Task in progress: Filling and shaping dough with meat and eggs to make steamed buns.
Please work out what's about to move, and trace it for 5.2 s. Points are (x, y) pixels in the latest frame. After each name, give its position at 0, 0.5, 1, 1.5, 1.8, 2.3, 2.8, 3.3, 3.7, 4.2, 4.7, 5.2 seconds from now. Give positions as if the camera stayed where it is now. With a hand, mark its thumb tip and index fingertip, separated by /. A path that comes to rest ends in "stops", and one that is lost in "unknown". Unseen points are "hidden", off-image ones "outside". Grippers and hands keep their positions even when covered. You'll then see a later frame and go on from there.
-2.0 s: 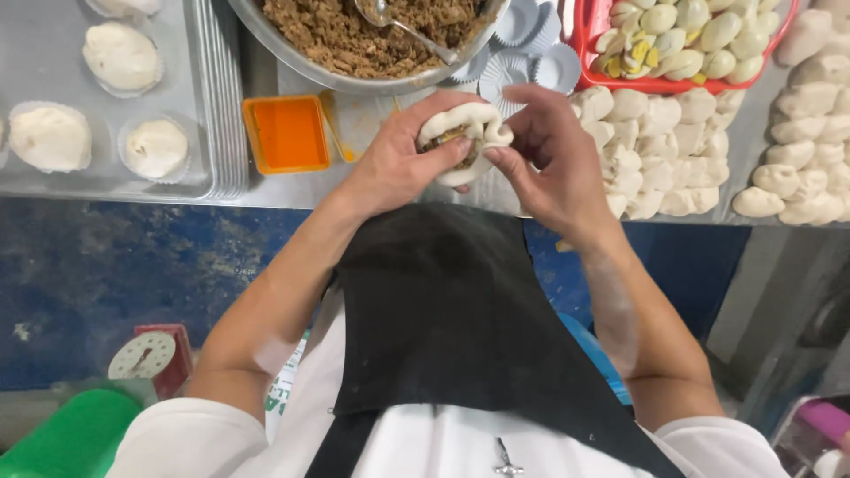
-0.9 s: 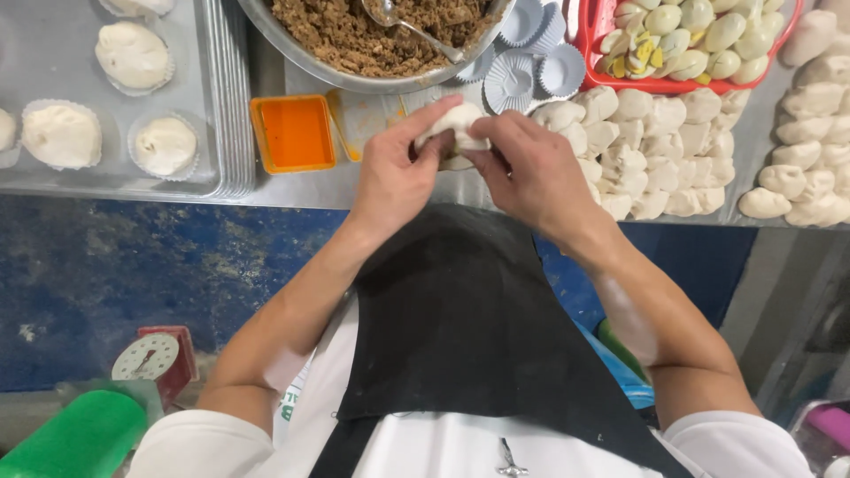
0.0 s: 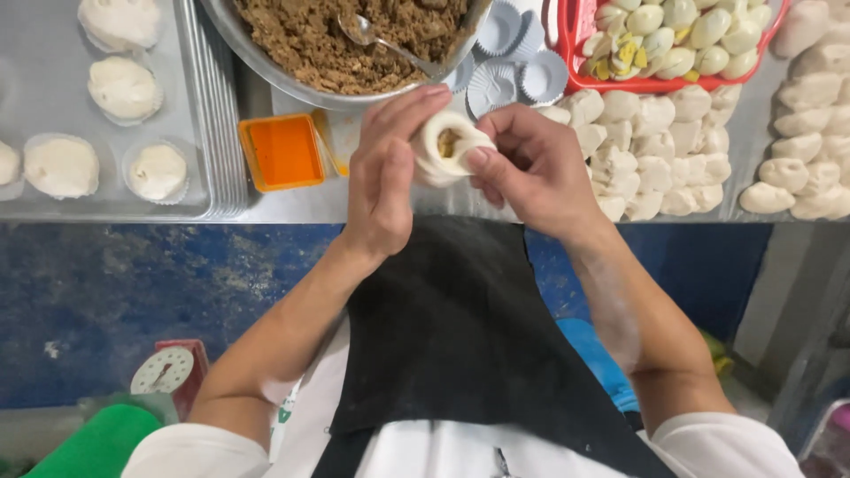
filled white bun: (449, 146) (437, 153) (431, 159) (431, 139) (431, 134) (440, 161) (466, 156) (546, 137) (507, 97) (498, 123) (549, 104) (502, 182)
flattened stack of white paper liners: (493, 88) (493, 88) (493, 88) (493, 88) (493, 88) (493, 88) (493, 88) (493, 88) (493, 88) (481, 129) (502, 82) (508, 84)
white fluted paper liner: hidden hidden hidden hidden hidden hidden hidden hidden hidden hidden (532, 108) (494, 199)
left hand: (403, 138)/(439, 99) (396, 115)/(456, 128) (406, 104)/(461, 134) (388, 83)/(454, 113) (404, 85)/(457, 119) (422, 105)/(464, 139) (449, 114)/(485, 136) (498, 84)/(498, 111) (457, 95)/(474, 126) (462, 79)/(497, 95) (472, 52)/(500, 60) (454, 92)/(480, 101)
right hand: (472, 147)/(478, 137) (463, 165)/(472, 130) (453, 167)/(465, 142) (456, 144)/(467, 127) (460, 150)/(467, 130) (461, 166)/(466, 148) (458, 180)/(483, 114) (530, 150)/(561, 118) (499, 112)/(517, 74) (491, 135)/(490, 101) (538, 116)/(565, 78) (495, 197)/(521, 157)

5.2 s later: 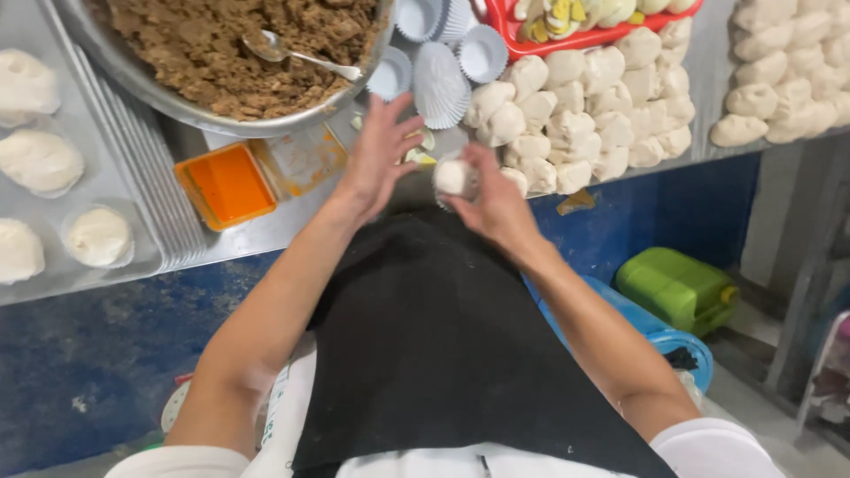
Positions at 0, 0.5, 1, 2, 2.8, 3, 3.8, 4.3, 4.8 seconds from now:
white bun dough piece: (513, 182) (504, 188) (406, 219) (241, 255) (184, 194) (183, 185) (175, 168) (191, 65) (152, 130)
metal spoon: (300, 56) (300, 56) (300, 56) (300, 56) (271, 52) (272, 45) (265, 73) (236, 71) (236, 66)
left hand: (375, 102)/(412, 98) (368, 113)/(423, 125) (374, 114)/(466, 97) (124, 169)/(239, 106) (191, 179)/(206, 163) (185, 172)/(196, 157) (190, 158)/(200, 139) (179, 58)/(199, 34) (157, 114)/(162, 93)
right hand: (446, 195)/(464, 149) (492, 196)/(506, 169) (415, 216)/(422, 193) (316, 219)/(321, 200) (296, 49)/(297, 37) (298, 60)/(314, 64) (277, 70)/(277, 80) (283, 97)/(257, 72) (294, 62)/(297, 81)

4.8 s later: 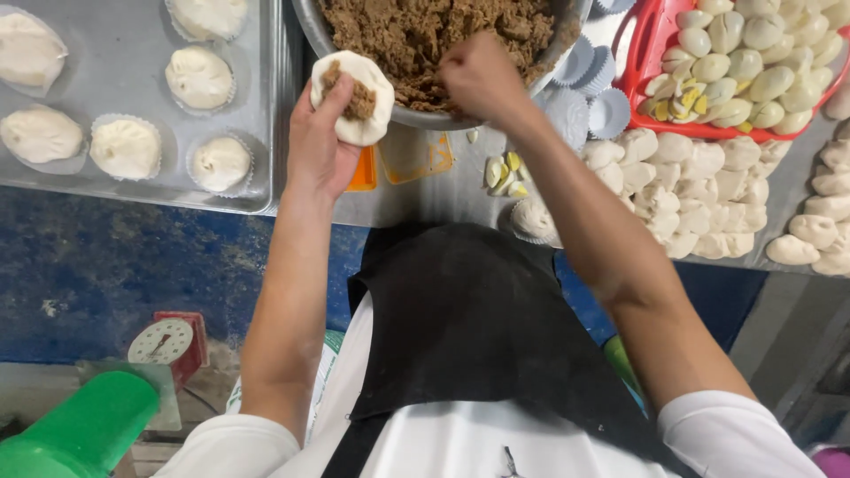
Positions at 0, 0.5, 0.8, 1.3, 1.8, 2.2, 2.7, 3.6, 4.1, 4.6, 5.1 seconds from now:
white bun dough piece: (353, 97) (410, 67) (409, 63) (404, 80) (409, 90) (418, 95) (416, 103) (433, 141) (473, 171) (447, 188) (416, 290)
metal spoon: (434, 64) (436, 59) (448, 79) (465, 85) (470, 93) (459, 109) (495, 81) (481, 56) stops
boiled egg slice: hidden hidden hidden hidden hidden hidden hidden (524, 160) (540, 170) (445, 180) (408, 288)
left hand: (343, 80)/(344, 61) (378, 50)/(400, 37) (390, 46)/(404, 30) (410, 71)/(401, 50) (415, 78)/(405, 56) (410, 79)/(410, 60) (420, 92)/(419, 70) (436, 144)/(438, 112) (477, 171)/(483, 144) (453, 183)/(455, 154) (426, 280)/(408, 242)
right hand: (455, 70)/(446, 86) (466, 101)/(455, 76) (470, 120)/(465, 95) (490, 134)/(484, 108) (489, 138)/(484, 114) (489, 144)/(483, 119) (514, 113)/(509, 94) (517, 198)/(518, 173) (533, 177)/(546, 156) (476, 204)/(465, 189) (433, 285)/(420, 290)

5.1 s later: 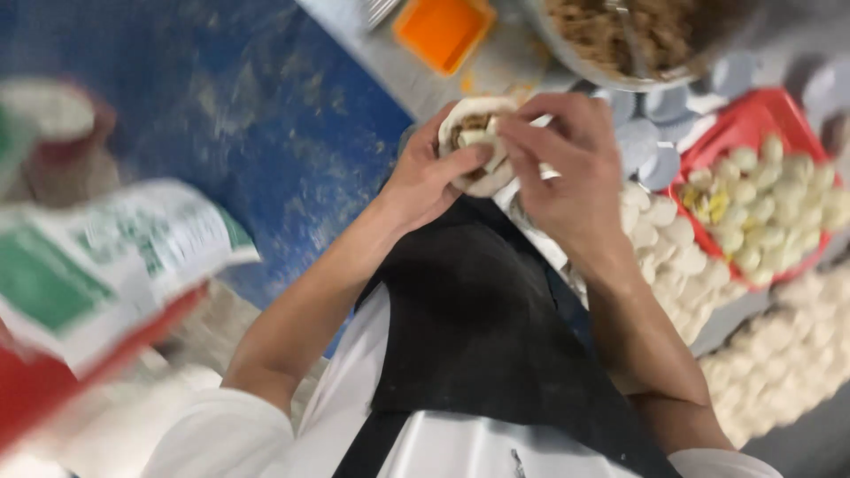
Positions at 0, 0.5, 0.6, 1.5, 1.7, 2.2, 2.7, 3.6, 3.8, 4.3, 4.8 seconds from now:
white bun dough piece: (479, 145) (391, 285) (370, 325) outside outside outside outside outside outside outside outside
boiled egg slice: (475, 137) (388, 286) (368, 326) outside outside hidden hidden hidden hidden hidden hidden
left hand: (486, 150)/(492, 108) (400, 298)/(365, 273) (376, 341)/(343, 320) outside outside outside outside outside outside outside outside
right hand: (516, 138)/(512, 124) (441, 283)/(445, 266) (419, 313)/(420, 293) outside outside outside outside outside outside outside outside

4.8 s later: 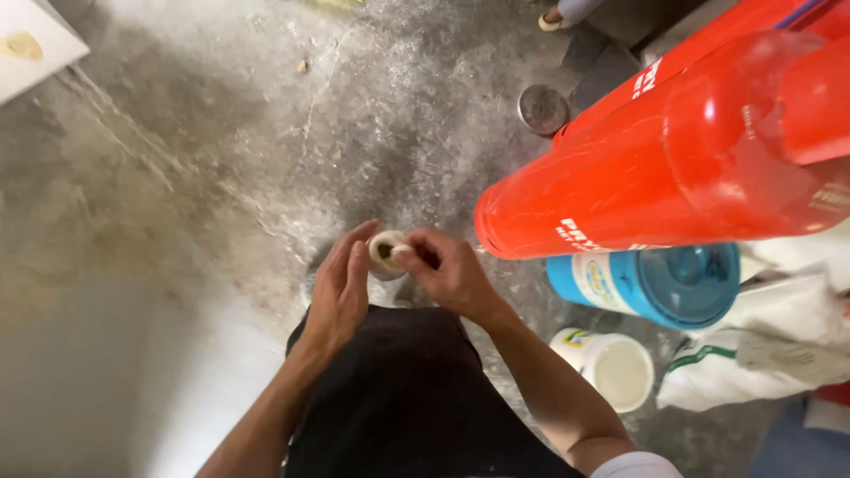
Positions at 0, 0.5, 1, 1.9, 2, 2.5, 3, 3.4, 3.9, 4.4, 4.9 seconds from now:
white bun dough piece: (388, 254) (242, 151) outside outside outside outside (397, 189) (528, 344) outside outside outside
left hand: (364, 255)/(377, 238) (234, 125)/(258, 120) outside outside outside outside (430, 163)/(412, 210) (571, 338)/(550, 357) outside outside outside
right hand: (401, 254)/(400, 249) (266, 168)/(272, 153) outside outside outside outside (394, 203)/(406, 206) (517, 359)/(524, 362) outside outside outside

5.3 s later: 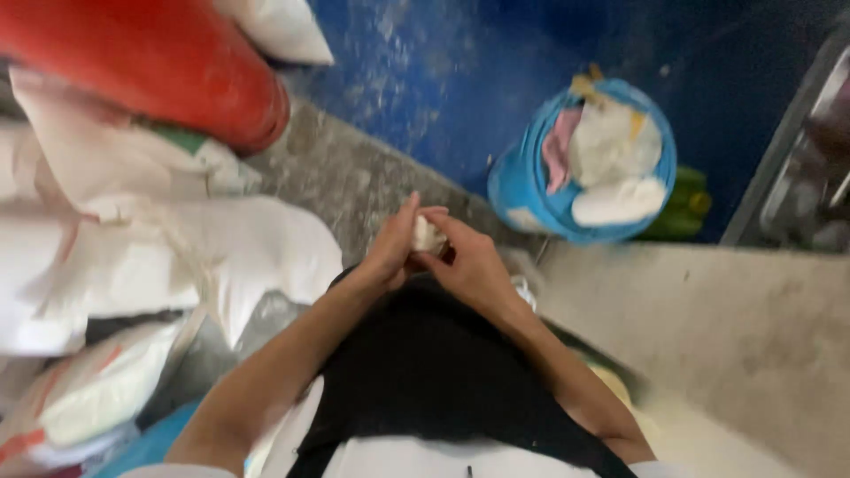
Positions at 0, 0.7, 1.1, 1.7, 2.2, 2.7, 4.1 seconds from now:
white bun dough piece: (426, 234) outside outside outside outside outside outside
left hand: (411, 195)/(447, 211) outside outside outside outside outside outside
right hand: (421, 257)/(427, 218) outside outside outside outside outside outside

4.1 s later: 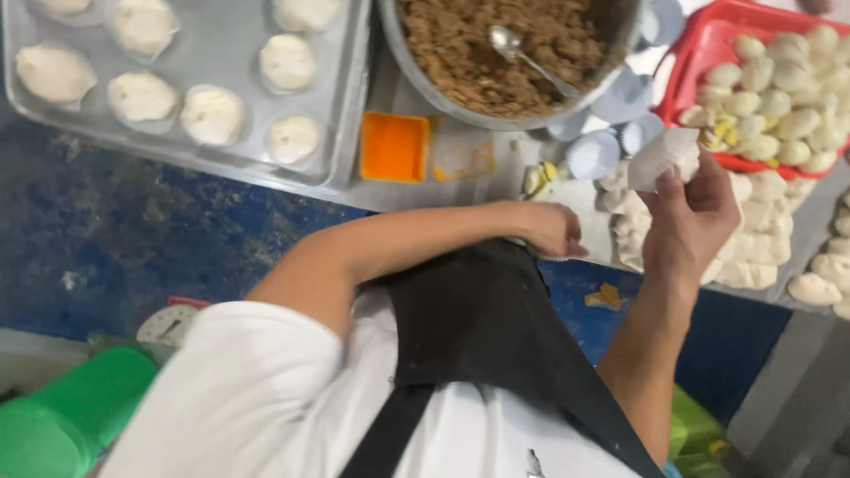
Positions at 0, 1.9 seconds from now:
right hand: (666, 170)/(688, 146) outside

